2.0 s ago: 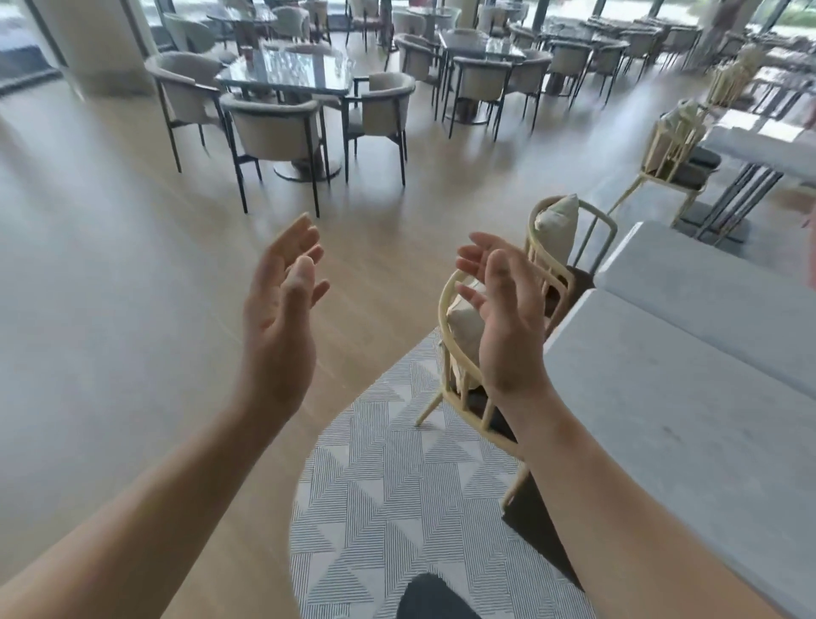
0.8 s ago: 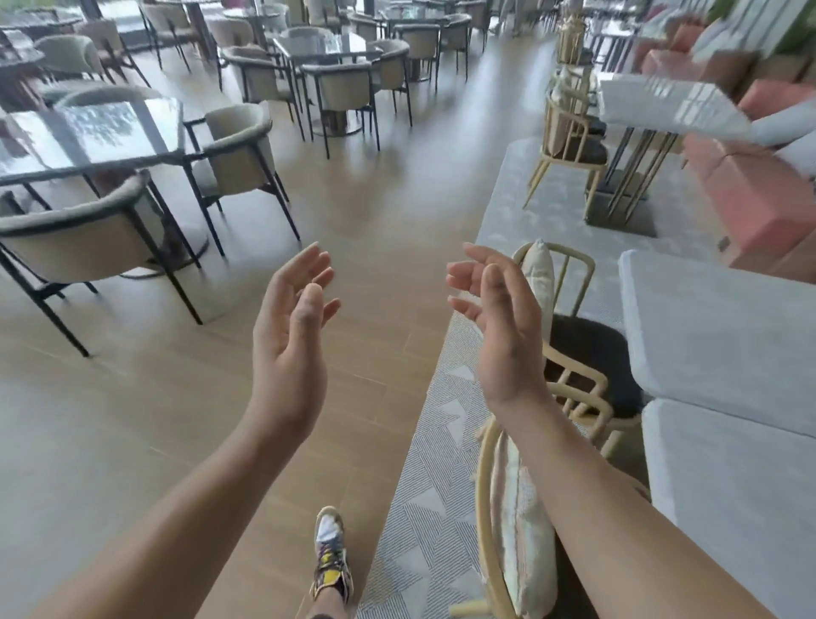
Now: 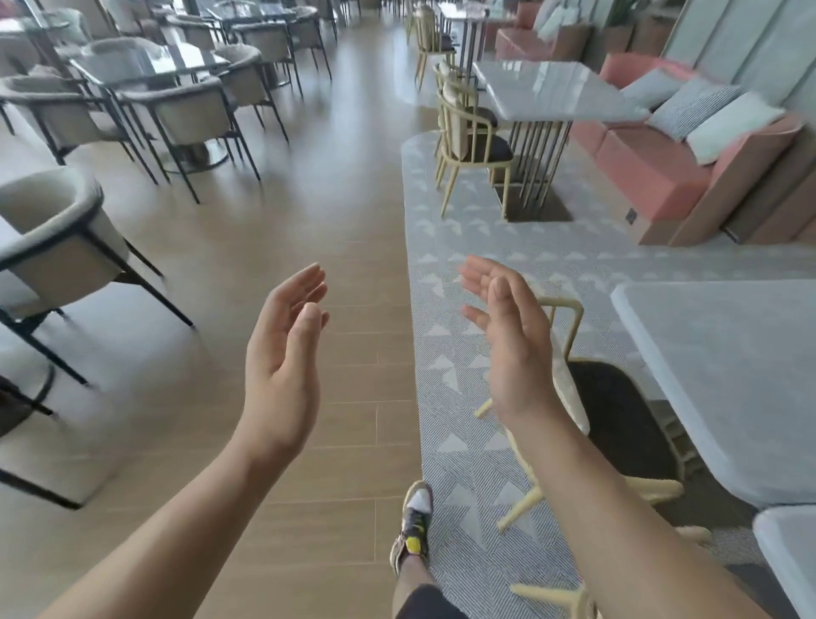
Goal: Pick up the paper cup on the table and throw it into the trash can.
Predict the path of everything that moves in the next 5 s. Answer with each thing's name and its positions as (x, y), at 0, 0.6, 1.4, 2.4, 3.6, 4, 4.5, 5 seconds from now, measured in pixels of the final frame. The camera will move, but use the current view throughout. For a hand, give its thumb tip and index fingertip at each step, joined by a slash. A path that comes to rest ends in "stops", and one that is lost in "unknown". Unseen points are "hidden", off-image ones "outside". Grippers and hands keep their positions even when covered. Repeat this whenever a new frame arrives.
left hand: (308, 303)/(322, 269) (344, 97)/(349, 89) (347, 19)/(354, 18) outside outside outside outside outside
right hand: (498, 279)/(468, 260) (434, 70)/(424, 82) (399, 16)/(396, 23) outside outside outside outside outside

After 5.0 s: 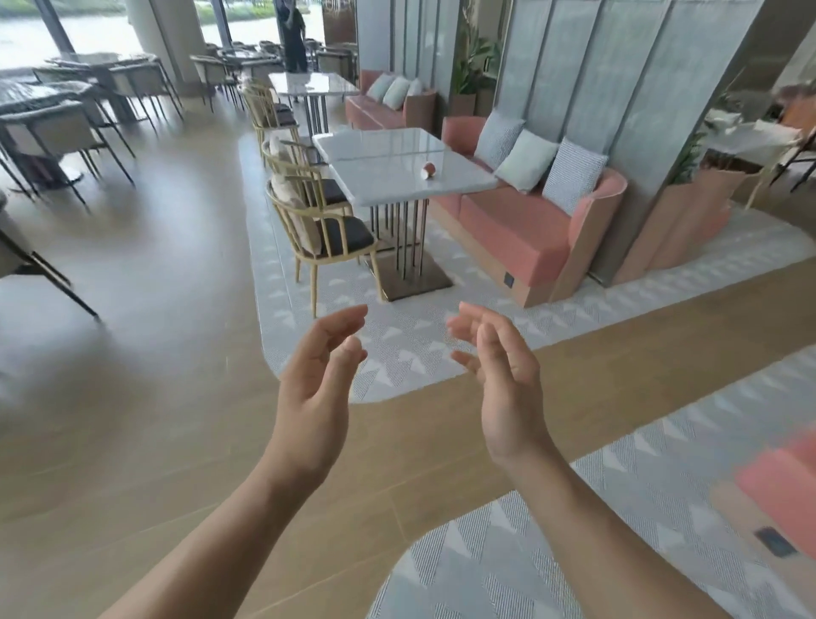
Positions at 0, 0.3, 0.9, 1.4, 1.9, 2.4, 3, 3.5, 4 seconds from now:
red paper cup: (428, 171) (428, 171) (428, 171) (428, 171) (428, 171) (428, 171) (429, 174) (441, 143) (469, 124)
left hand: (351, 339)/(366, 312) (367, 226)/(378, 216) (386, 130)/(393, 130) (426, 105)/(428, 105) (423, 102)/(424, 104) (415, 118)/(415, 118) (416, 136)/(416, 134) (427, 123)/(426, 124) (457, 117)/(459, 118)
right hand: (486, 319)/(459, 304) (455, 215)/(442, 214) (438, 125)/(432, 131) (460, 105)/(454, 110) (450, 104)/(448, 110) (434, 135)/(439, 139) (422, 174)/(435, 180) (435, 144)/(442, 147) (464, 123)/(474, 130)

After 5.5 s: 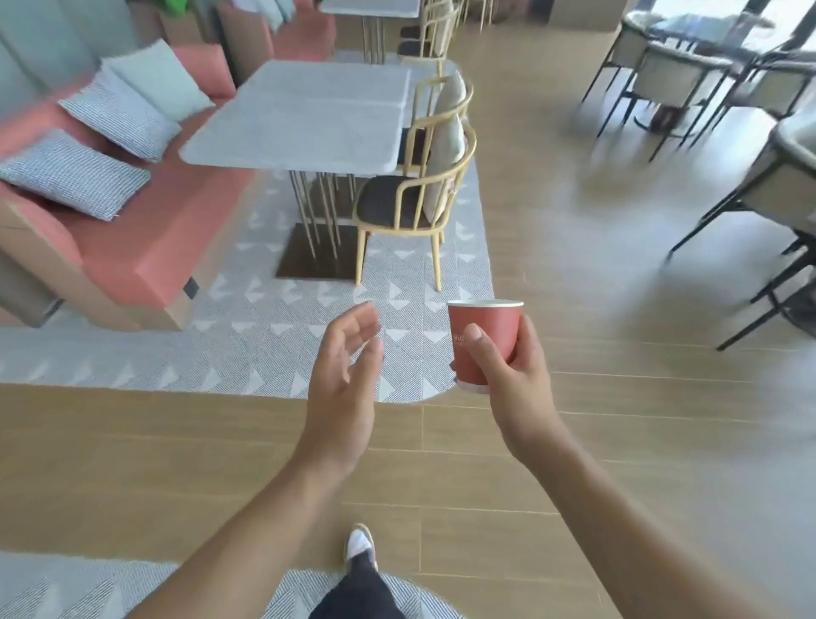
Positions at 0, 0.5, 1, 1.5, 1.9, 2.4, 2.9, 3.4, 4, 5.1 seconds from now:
red paper cup: (483, 343) (552, 187) (580, 118) (606, 53) (583, 30) (568, 4) outside outside outside outside
left hand: (378, 335)/(376, 307) (483, 160)/(482, 152) (527, 87)/(525, 86) (562, 31)/(559, 29) (540, 20)/(540, 18) outside outside outside outside outside
right hand: (467, 325)/(475, 318) (547, 160)/(552, 174) (577, 97)/(581, 111) (606, 33)/(604, 48) (582, 13)/(581, 26) outside/(567, 1) outside outside outside outside

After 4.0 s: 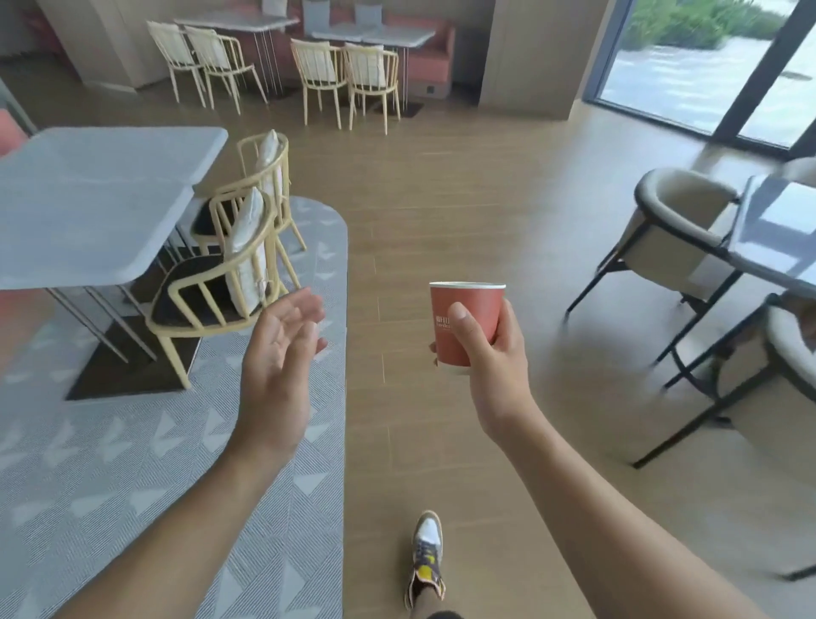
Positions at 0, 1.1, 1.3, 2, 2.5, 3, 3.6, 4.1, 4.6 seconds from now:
red paper cup: (465, 325) (374, 78) (368, 75) (350, 39) (305, 19) (266, 14) (209, 3) outside outside
left hand: (310, 321)/(317, 292) (311, 60)/(312, 58) (313, 57)/(313, 55) (308, 24)/(306, 23) (273, 10)/(271, 9) (242, 7)/(238, 8) (192, 9)/(187, 10) outside outside
right hand: (453, 306)/(458, 306) (364, 56)/(371, 72) (360, 57)/(365, 70) (343, 25)/(347, 35) (299, 8)/(302, 18) (262, 6)/(263, 15) outside/(204, 6) outside outside

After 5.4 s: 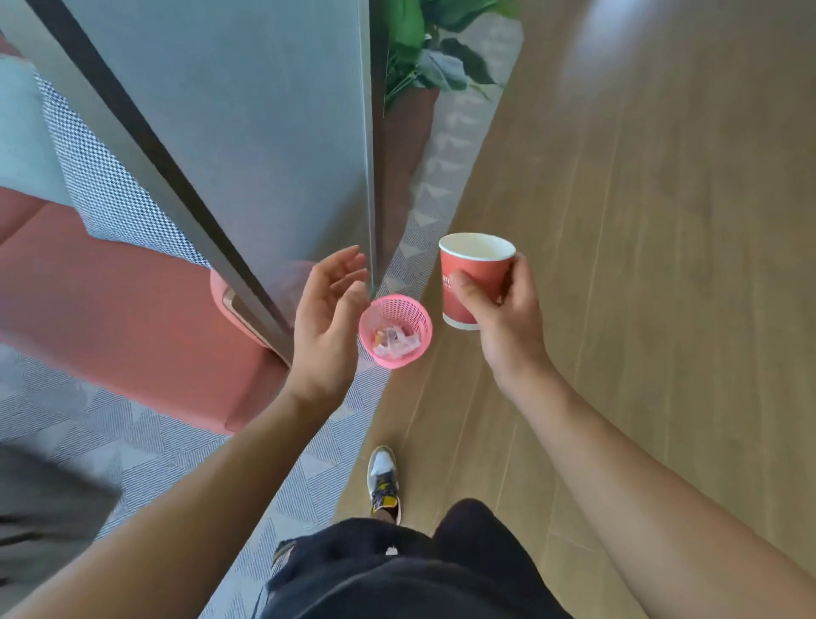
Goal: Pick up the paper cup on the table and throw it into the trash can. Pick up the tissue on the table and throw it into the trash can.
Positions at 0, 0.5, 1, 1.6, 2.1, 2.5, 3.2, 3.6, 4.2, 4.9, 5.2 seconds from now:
red paper cup: (473, 281) (441, 235) (419, 294) (403, 334) (403, 334) hidden hidden hidden hidden hidden hidden
left hand: (359, 280)/(359, 249) (394, 226)/(388, 210) (387, 284)/(382, 275) (383, 303)/(376, 291) (378, 273)/(359, 266) (293, 337)/(256, 321) unknown
right hand: (452, 275)/(478, 252) (426, 238)/(443, 219) (410, 298)/(418, 284) (415, 306)/(420, 301) (409, 252)/(398, 249) (354, 284)/(323, 277) unknown

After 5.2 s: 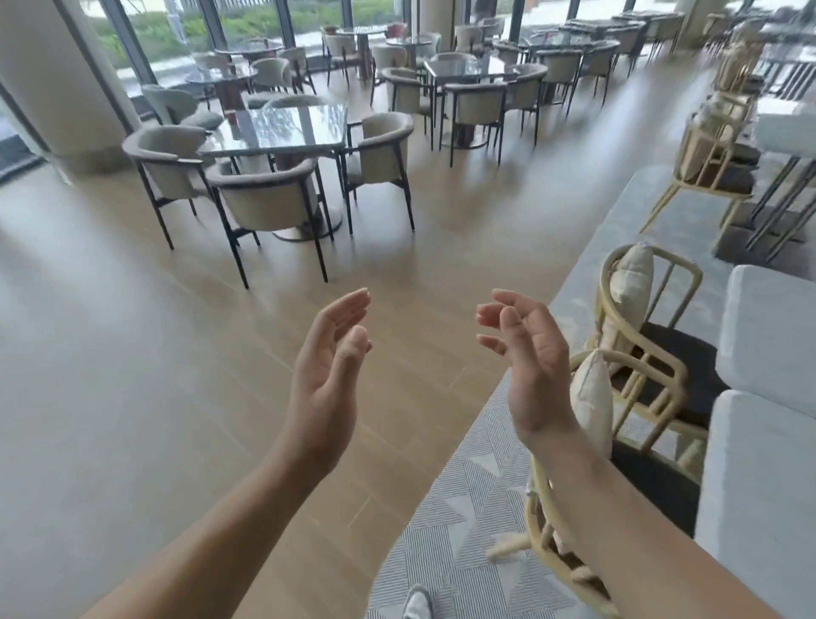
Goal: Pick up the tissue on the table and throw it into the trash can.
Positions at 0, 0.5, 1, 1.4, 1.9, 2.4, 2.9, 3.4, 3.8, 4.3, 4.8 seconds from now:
left hand: (358, 330)/(368, 296) (426, 169)/(434, 161) (479, 97)/(487, 96) (524, 80)/(530, 77) (558, 58)/(561, 56) (572, 39)/(576, 39) (607, 27)/(610, 27) (622, 17)/(625, 16) (629, 7)/(633, 6) (658, 5)/(662, 2) (673, 3)/(677, 1)
right hand: (509, 306)/(495, 296) (521, 177)/(516, 177) (545, 107)/(546, 111) (577, 95)/(576, 97) (601, 61)/(600, 64) (609, 37)/(608, 39) (637, 27)/(636, 30) (648, 16)/(646, 18) (652, 8)/(651, 11) (679, 7)/(678, 10) (693, 4)/(692, 7)

